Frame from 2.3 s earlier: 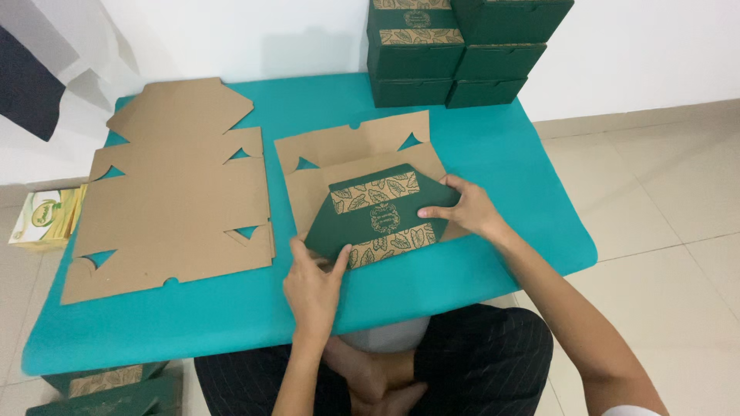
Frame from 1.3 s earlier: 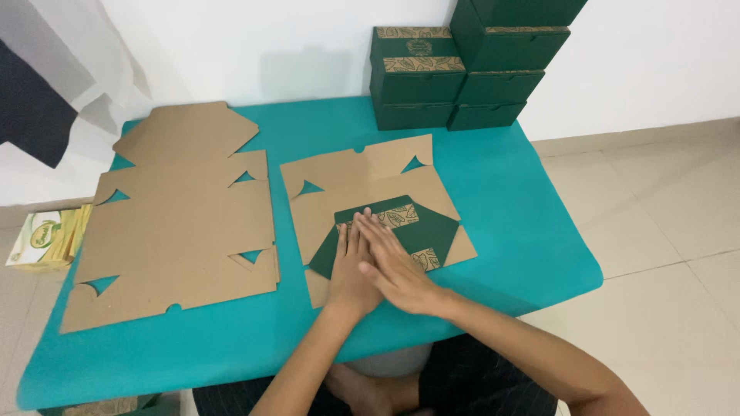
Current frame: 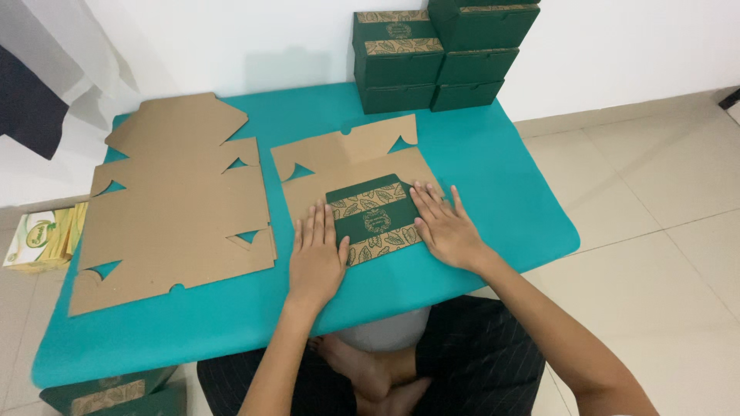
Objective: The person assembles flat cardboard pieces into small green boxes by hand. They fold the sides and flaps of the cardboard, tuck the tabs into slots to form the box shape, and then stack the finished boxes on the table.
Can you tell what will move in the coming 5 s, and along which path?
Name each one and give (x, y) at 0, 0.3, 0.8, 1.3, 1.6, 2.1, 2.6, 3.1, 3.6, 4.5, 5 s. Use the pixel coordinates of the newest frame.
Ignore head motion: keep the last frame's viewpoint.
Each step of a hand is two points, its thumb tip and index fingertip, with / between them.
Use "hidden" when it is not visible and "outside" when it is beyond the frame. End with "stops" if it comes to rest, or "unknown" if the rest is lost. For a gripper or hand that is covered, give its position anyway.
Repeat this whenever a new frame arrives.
green and brown foldable cardboard box: (361, 199) (361, 198) (361, 198) (362, 199) (419, 221) (398, 225) (381, 231) (362, 224) (358, 223) stops
left hand: (347, 237)/(330, 207) (349, 237)/(325, 209) (324, 238)/(309, 211) (326, 263)/(327, 246) (328, 257)/(304, 230) (339, 292)/(313, 264) (301, 204)/(290, 186) (391, 323)/(384, 301) (390, 297)/(378, 306) (317, 323)/(311, 319) (301, 316)/(303, 300)
right hand: (415, 219)/(409, 192) (427, 239)/(424, 210) (417, 220)/(412, 197) (426, 219)/(430, 184) (425, 288)/(441, 276) (351, 315)/(339, 278) (485, 260)/(468, 246) (441, 293)/(434, 284) (470, 263)/(473, 239) (405, 299)/(400, 279) (345, 319)/(357, 315)

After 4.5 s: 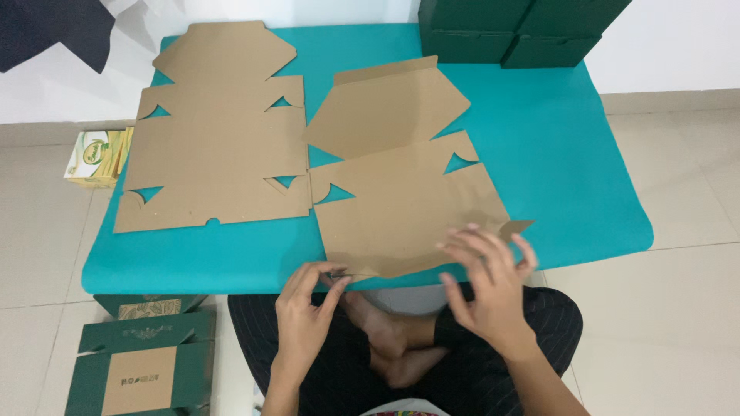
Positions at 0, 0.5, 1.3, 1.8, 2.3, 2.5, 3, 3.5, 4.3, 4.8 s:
green and brown foldable cardboard box: (399, 185) (401, 183) (415, 182) (416, 179) (408, 187) (402, 187) (403, 183) (398, 175) (408, 175) (408, 174)
left hand: (346, 278)/(341, 273) (331, 269)/(336, 253) (363, 267)/(376, 258) (324, 151)/(321, 154) (330, 248)/(317, 238) (329, 281)/(319, 273) (358, 288)/(369, 268) (430, 215)/(420, 215) (448, 207)/(441, 208) (449, 211)/(443, 216)
right hand: (444, 269)/(442, 248) (377, 280)/(390, 277) (423, 262)/(419, 250) (427, 259)/(427, 250) (471, 223)/(465, 209) (473, 228)/(464, 213) (486, 233)/(478, 218) (500, 204)/(499, 203) (498, 201)/(501, 194) (491, 209)/(491, 212)

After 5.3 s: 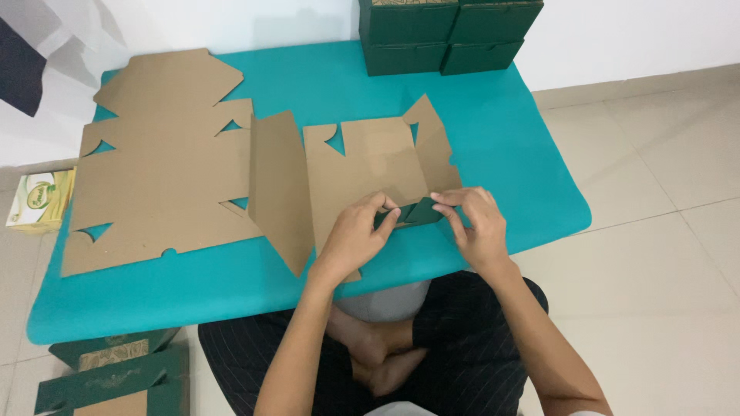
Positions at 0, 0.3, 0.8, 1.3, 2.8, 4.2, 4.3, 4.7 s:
green and brown foldable cardboard box: (358, 183) (359, 184) (361, 182) (364, 183) (380, 175) (370, 177) stops
left hand: (400, 212)/(398, 217) (396, 209)/(401, 210) (397, 212)/(403, 213) (400, 218)/(404, 216) (362, 231)/(353, 226) (357, 227)/(353, 228) (363, 228)/(357, 230) (366, 224)/(362, 224)
right hand: (433, 199)/(438, 201) (434, 201)/(441, 205) (434, 208)/(439, 211) (419, 223)/(425, 222) (412, 224)/(407, 223) (398, 224)/(392, 222) (398, 224)/(392, 223) (392, 227)/(394, 231)

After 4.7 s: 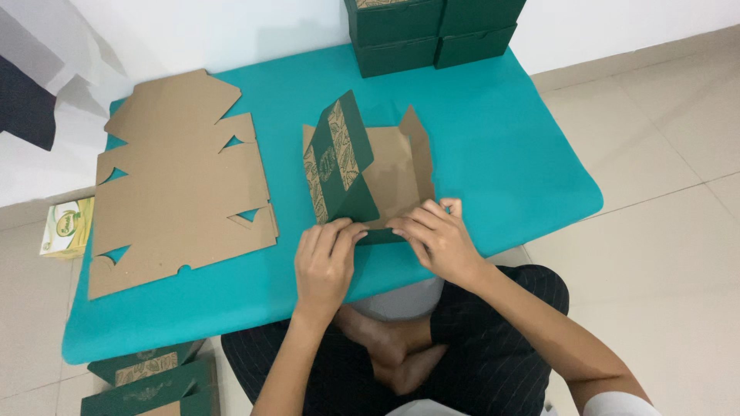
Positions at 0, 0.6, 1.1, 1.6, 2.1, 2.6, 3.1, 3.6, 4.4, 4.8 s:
green and brown foldable cardboard box: (368, 179) (369, 177) (369, 176) (371, 176) (375, 173) (380, 173) (385, 185) (387, 220) (380, 220) (372, 218)
left hand: (365, 226)/(360, 227) (366, 227)/(361, 229) (366, 225)/(363, 227) (373, 232)/(368, 233) (388, 240)/(375, 239) (395, 245)/(388, 231) (379, 265)/(363, 242) (307, 233)/(309, 211) (358, 284)/(352, 278) (344, 272)/(338, 269)
right hand: (391, 227)/(394, 231) (393, 232)/(391, 231) (393, 233)/(392, 234) (391, 234)/(387, 234) (400, 230)/(397, 228) (402, 233)/(415, 230) (453, 242)/(455, 228) (466, 247)/(451, 243) (399, 283)/(386, 269) (387, 275)/(378, 269)

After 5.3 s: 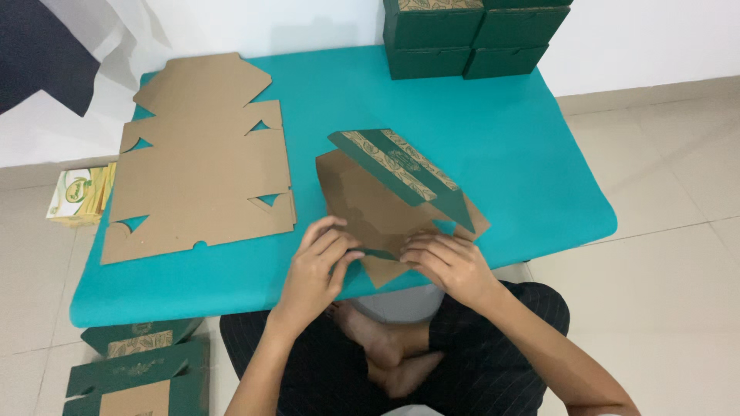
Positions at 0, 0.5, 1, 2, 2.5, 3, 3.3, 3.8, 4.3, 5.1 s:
green and brown foldable cardboard box: (395, 208) (392, 208) (393, 210) (380, 192) (380, 194) (383, 189) (382, 190) (382, 191) (386, 188) (393, 185)
left hand: (362, 249)/(361, 246) (345, 262)/(354, 267) (342, 267)/(349, 275) (347, 241)/(339, 245) (352, 243)/(341, 248) (360, 240)/(350, 236) (358, 234)/(347, 234) (354, 234)/(347, 235) (368, 239)/(361, 241) (374, 235)/(362, 237)
right hand: (399, 247)/(415, 256) (412, 248)/(410, 242) (417, 246)/(417, 237) (371, 221)/(379, 224) (377, 225)/(385, 235) (381, 231)/(377, 235) (389, 232)/(380, 237) (394, 231)/(374, 225) (383, 231)/(371, 230) (388, 226)/(380, 227)

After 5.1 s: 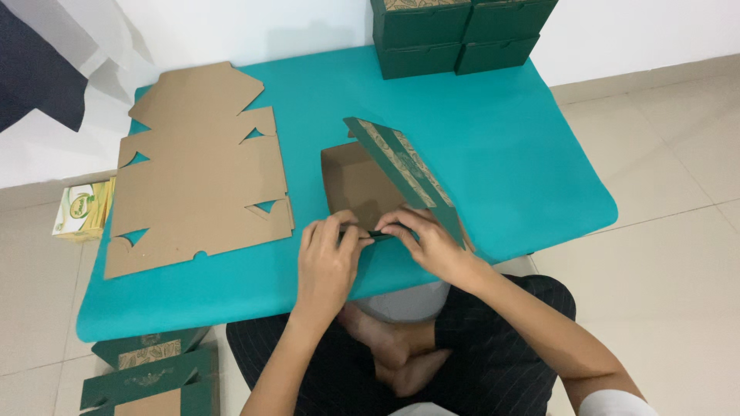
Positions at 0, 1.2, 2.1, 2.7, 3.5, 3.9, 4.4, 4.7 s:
green and brown foldable cardboard box: (386, 187) (420, 168) (425, 166) (420, 167) (418, 167) (412, 169) (411, 164) (400, 167)
left hand: (371, 238)/(358, 241) (376, 240)/(367, 246) (393, 230)/(383, 230) (397, 230)/(391, 232) (394, 227)/(404, 225) (398, 241)/(386, 230) (376, 236)/(369, 241) (384, 240)/(377, 243)
right hand: (384, 229)/(376, 230) (430, 217)/(436, 224) (433, 218)/(439, 223) (423, 214)/(421, 217) (427, 214)/(419, 218) (434, 218)/(428, 223) (428, 213)/(420, 222) (409, 217)/(414, 225)

